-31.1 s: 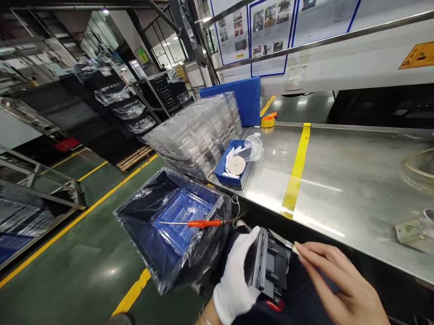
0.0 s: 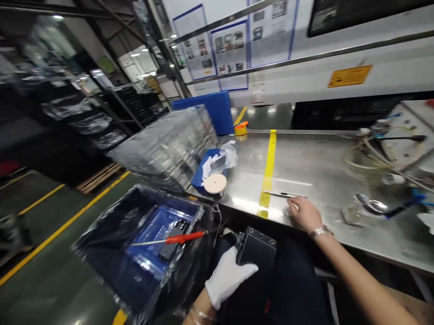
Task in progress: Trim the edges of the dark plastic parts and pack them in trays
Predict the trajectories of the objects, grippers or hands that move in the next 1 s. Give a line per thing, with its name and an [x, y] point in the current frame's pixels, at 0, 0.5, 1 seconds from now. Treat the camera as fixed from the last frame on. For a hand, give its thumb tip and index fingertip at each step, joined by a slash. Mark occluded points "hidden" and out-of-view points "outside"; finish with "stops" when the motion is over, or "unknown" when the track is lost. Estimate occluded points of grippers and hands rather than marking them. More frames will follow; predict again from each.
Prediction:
dark plastic part: [256, 260] [251, 256] [239, 253]
slim metal trimming knife: [285, 195] [297, 217] [274, 248]
left hand: [256, 267]/[255, 249] [247, 268]/[246, 244] [221, 235]/[231, 233]
right hand: [285, 205]/[286, 202] [294, 222]/[294, 221] [274, 259]/[271, 250]

